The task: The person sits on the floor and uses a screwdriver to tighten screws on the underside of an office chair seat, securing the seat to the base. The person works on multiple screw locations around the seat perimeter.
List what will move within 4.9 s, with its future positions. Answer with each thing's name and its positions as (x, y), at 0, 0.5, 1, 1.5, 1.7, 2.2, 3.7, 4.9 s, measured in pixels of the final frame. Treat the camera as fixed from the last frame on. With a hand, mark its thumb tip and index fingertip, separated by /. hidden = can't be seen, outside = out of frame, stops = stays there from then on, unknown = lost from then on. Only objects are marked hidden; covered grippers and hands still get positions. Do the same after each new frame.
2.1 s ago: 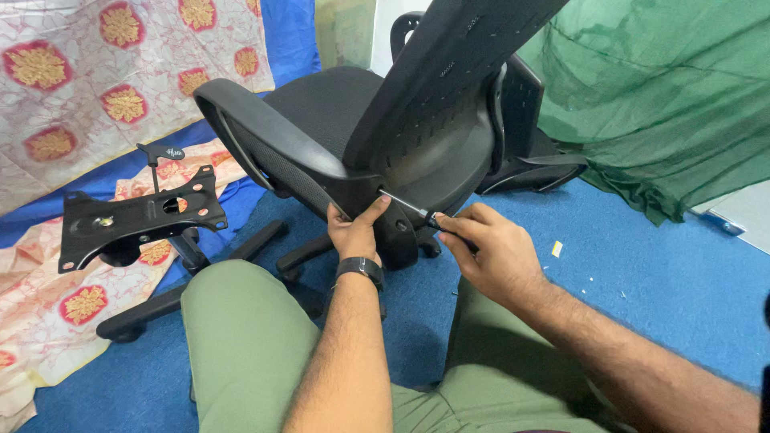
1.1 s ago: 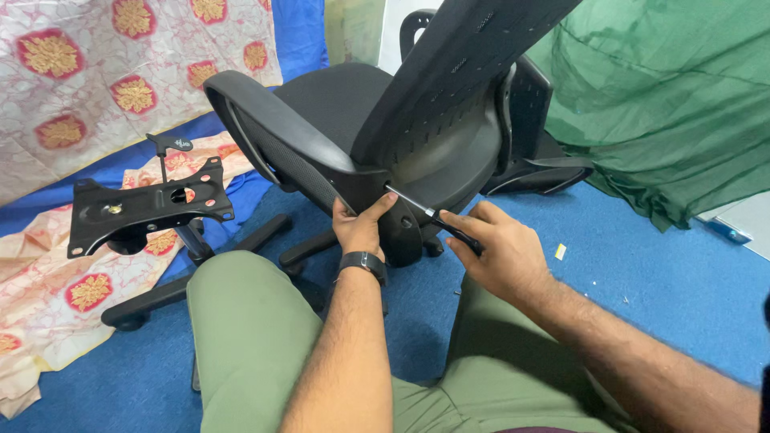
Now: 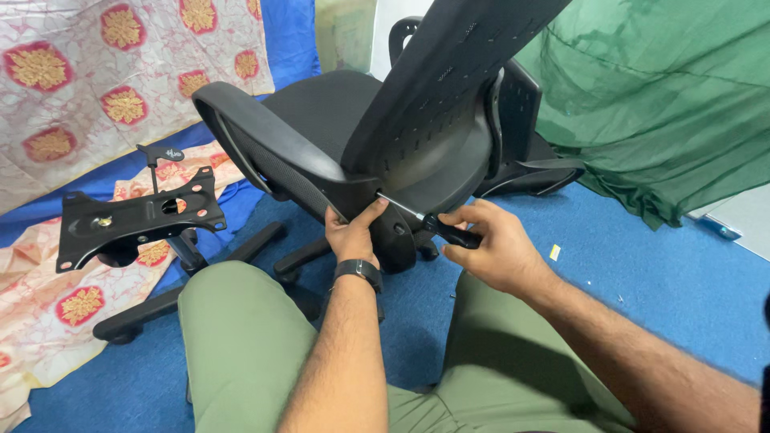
right hand: (441, 247)/(439, 215) (442, 247)/(440, 226) (441, 232)/(434, 231) (447, 227)/(436, 230) (452, 256)/(445, 227) (441, 256)/(435, 227) (446, 224)/(434, 225) (443, 229)/(433, 223)

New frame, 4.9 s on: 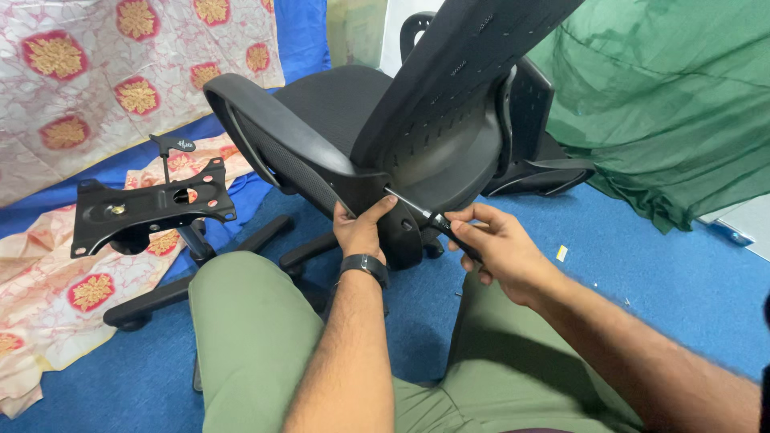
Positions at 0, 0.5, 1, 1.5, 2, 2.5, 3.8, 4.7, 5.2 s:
black-handled screwdriver: (437, 221) (433, 217) (437, 225) (439, 229) (431, 222) (431, 226) (428, 218) (423, 222) (424, 239)
left hand: (394, 200)/(365, 186) (395, 201)/(365, 185) (395, 203)/(369, 190) (394, 204)/(367, 190) (393, 205)/(365, 189) (392, 206)/(364, 191) (388, 205)/(357, 189) (382, 207)/(350, 190) (381, 210)/(350, 194)
right hand: (454, 227)/(444, 221) (448, 237)/(443, 220) (450, 250)/(445, 216) (455, 233)/(445, 229) (440, 235)/(440, 223) (433, 247)/(434, 213) (445, 237)/(443, 221) (430, 234)/(435, 233) (429, 231)/(429, 238)

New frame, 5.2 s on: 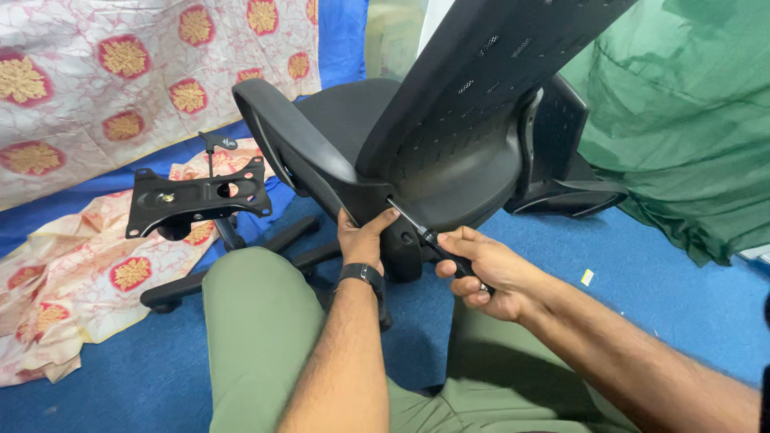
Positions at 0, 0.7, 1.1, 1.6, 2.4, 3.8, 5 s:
black-handled screwdriver: (438, 243) (437, 225) (432, 231) (429, 243) (447, 239) (589, 283) (586, 325)
black office chair on wheeled base: (411, 132) (407, 132) (404, 130) (399, 130) (421, 134) (417, 164) (417, 164)
left hand: (398, 212)/(370, 194) (396, 210)/(369, 194) (395, 212)/(366, 192) (390, 211)/(360, 193) (419, 237)/(345, 222) (473, 280)/(465, 267) (530, 315)/(523, 310)
right hand: (444, 236)/(444, 242) (444, 236)/(456, 235) (433, 235)/(452, 265) (436, 232)/(438, 260) (457, 240)/(449, 258) (599, 290)/(578, 287) (594, 331)/(582, 328)

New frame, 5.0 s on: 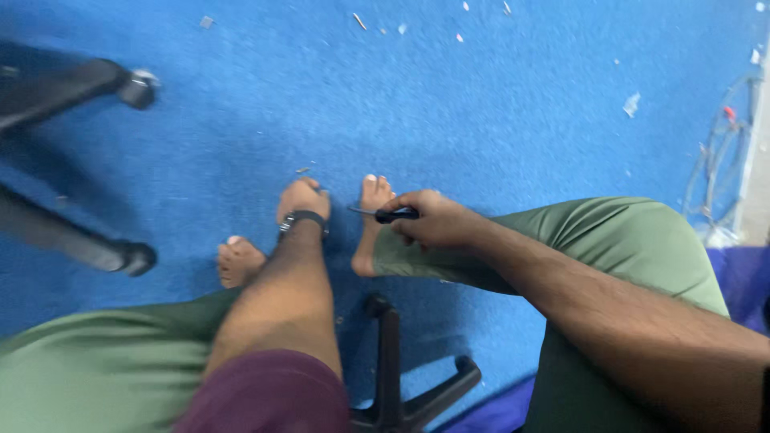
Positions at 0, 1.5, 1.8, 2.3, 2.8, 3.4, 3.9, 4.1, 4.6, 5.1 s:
black-handled screwdriver: (385, 215) (273, 190) outside hidden hidden hidden hidden hidden hidden hidden
black office chair on wheeled base: (60, 102) (60, 102) (60, 102) outside outside outside outside outside outside outside
small metal screw: (303, 170) hidden hidden outside outside outside outside outside hidden hidden
left hand: (323, 191)/(314, 184) (292, 194)/(295, 188) outside/(1, 371) unknown
right hand: (396, 227)/(383, 216) (296, 231)/(305, 224) outside unknown

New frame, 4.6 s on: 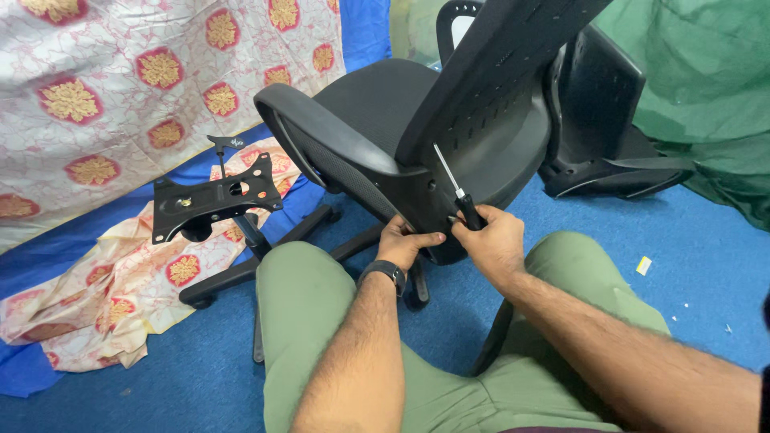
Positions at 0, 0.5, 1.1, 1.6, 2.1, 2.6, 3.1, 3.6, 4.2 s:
black-handled screwdriver: (461, 195) (457, 196) (452, 198) (453, 197) (443, 199) (441, 205) (454, 189) (457, 215) (464, 250)
black office chair on wheeled base: (433, 120) (429, 121) (425, 122) (422, 120) (422, 119) (423, 121) (422, 121) (419, 116) (412, 115)
small metal screw: (452, 219) (448, 219) (443, 219) (441, 217) hidden hidden hidden (417, 215) (417, 215)
left hand: (442, 239)/(428, 214) (440, 240)/(426, 219) (436, 239)/(422, 217) (433, 238)/(420, 217) (433, 237)/(419, 216) (433, 239)/(418, 217) (433, 239)/(412, 211) (423, 223)/(397, 205) (414, 218)/(393, 200)
right hand: (456, 219)/(462, 213) (452, 219)/(458, 213) (448, 220)/(451, 214) (444, 221)/(447, 219) (439, 221)/(447, 217) (440, 225)/(451, 218) (435, 220)/(451, 222) (446, 231)/(450, 238) (475, 273)/(475, 276)

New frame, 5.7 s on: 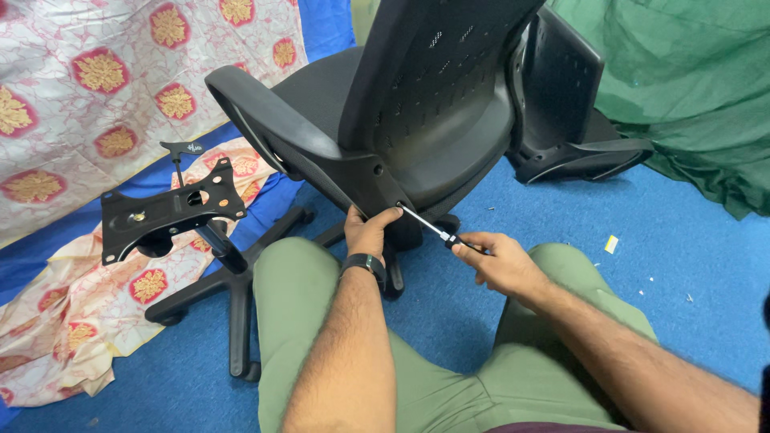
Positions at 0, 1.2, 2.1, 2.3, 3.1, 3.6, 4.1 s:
right hand: (457, 252)/(457, 245) (461, 244)/(466, 240) (462, 233)/(457, 250) (459, 243)/(468, 227) (464, 248)/(468, 238) (469, 231)/(465, 244) (462, 250)/(458, 226)

